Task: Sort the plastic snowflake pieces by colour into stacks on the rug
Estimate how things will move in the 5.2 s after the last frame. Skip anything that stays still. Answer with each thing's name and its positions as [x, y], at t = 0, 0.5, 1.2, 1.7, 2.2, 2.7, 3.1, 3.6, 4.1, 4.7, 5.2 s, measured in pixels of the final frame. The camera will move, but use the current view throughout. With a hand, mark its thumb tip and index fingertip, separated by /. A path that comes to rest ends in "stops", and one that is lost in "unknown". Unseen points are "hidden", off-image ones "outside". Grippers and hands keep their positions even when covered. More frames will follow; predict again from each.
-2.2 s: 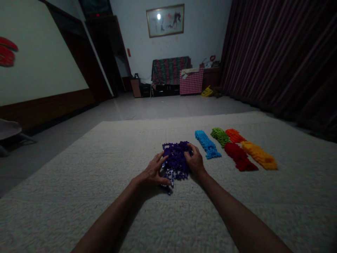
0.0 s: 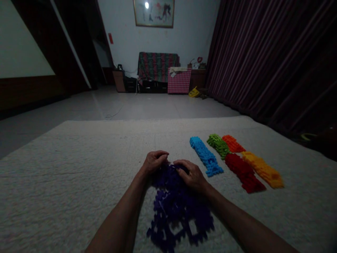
purple hollow square piece: hidden [180, 161] [174, 152] [173, 150] [173, 150] [176, 143] [175, 143] stops
purple solid square piece: [159, 181] [159, 181] [159, 181] [159, 181] [159, 181] [159, 181] [159, 181] [159, 181] [158, 178] [160, 172] [156, 161]
left hand: [168, 156]/[168, 155] [165, 152]/[165, 150] [159, 149]/[160, 146] [160, 150]/[161, 147] [160, 150]/[161, 147] [160, 150]/[161, 147] [161, 150]/[161, 147] [158, 148]/[158, 145] [151, 144]/[149, 142] stops
right hand: [178, 169]/[173, 165] [181, 160]/[178, 157] [176, 156]/[174, 144] [177, 147]/[173, 146] [176, 153]/[171, 149] [179, 147]/[176, 140] [178, 147]/[174, 141] [177, 147]/[172, 142] [160, 184]/[159, 173] [162, 168]/[160, 169] [168, 151]/[167, 151]

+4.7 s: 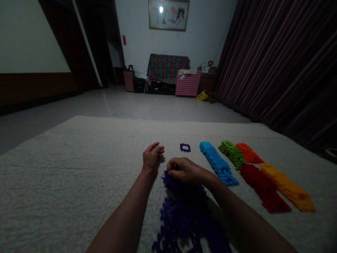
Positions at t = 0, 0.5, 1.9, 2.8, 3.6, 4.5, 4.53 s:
purple solid square piece: [168, 176] [164, 165] [180, 158] [185, 146] stops
right hand: [171, 173]/[168, 174] [177, 155]/[176, 154] [176, 161]/[182, 153] [181, 147]/[186, 144] [182, 148]/[185, 143] [175, 173]/[176, 164] [176, 170]/[176, 162]

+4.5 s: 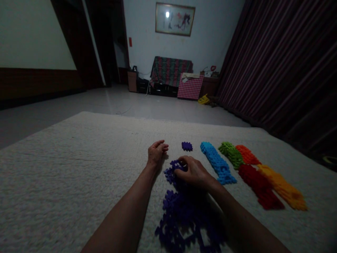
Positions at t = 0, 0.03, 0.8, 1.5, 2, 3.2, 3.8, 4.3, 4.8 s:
pile of purple snowflake pieces: [187, 211] [187, 211] [187, 211] [187, 211] [186, 204] [187, 205] [188, 208] [189, 210] [187, 214]
purple snowflake piece: [177, 165] [177, 162] [186, 144] [187, 145] [189, 147] stops
left hand: [167, 145]/[165, 141] [167, 145]/[165, 141] [167, 145]/[165, 141] [168, 145]/[165, 141] [184, 176]/[182, 166] [168, 183]/[175, 177] [167, 183]/[175, 179] [164, 184]/[174, 177] [161, 178]/[171, 170]
right hand: [177, 169]/[178, 161] [178, 166]/[179, 159] [185, 145]/[189, 142] [185, 147]/[189, 140] [194, 179]/[193, 170] [202, 179]/[197, 170] [203, 181]/[198, 170] [207, 177]/[204, 167] [199, 186]/[200, 174]

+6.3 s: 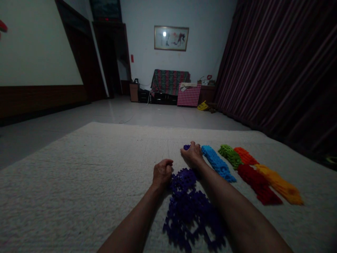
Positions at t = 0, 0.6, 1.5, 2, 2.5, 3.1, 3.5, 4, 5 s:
purple snowflake piece: hidden hidden hidden [195, 167] [195, 169] [196, 172] [197, 171] [195, 150] [190, 148]

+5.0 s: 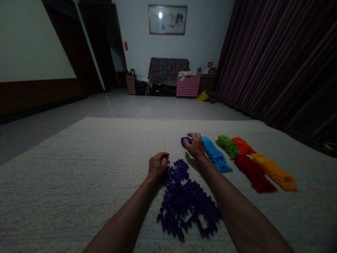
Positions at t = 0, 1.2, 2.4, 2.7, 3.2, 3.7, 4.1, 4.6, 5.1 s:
purple snowflake piece: hidden [182, 166] [192, 165] [193, 165] [190, 141] [189, 141] [189, 143] stops
right hand: [186, 139]/[186, 135] [183, 164]/[182, 163] [190, 168]/[190, 157] [193, 171]/[189, 159] [189, 145]/[189, 140] [187, 143]/[189, 137] [188, 148]/[191, 139] [187, 149]/[191, 139] [185, 171]/[180, 163]

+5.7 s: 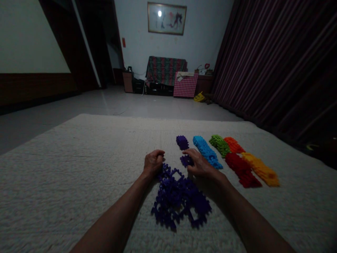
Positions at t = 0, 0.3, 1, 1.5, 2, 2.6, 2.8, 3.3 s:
purple snowflake piece: [186, 160] [185, 160] [185, 145] stops
purple hollow square piece: [177, 176] [177, 176] [177, 176] [177, 176] [177, 176] [185, 163] stops
right hand: [189, 165]/[181, 153] [182, 162]/[186, 152] [181, 146]/[188, 138] [182, 145]/[188, 137] [178, 163]/[176, 162] [187, 158]/[182, 155] [187, 159]/[188, 153] [184, 164]/[189, 154]

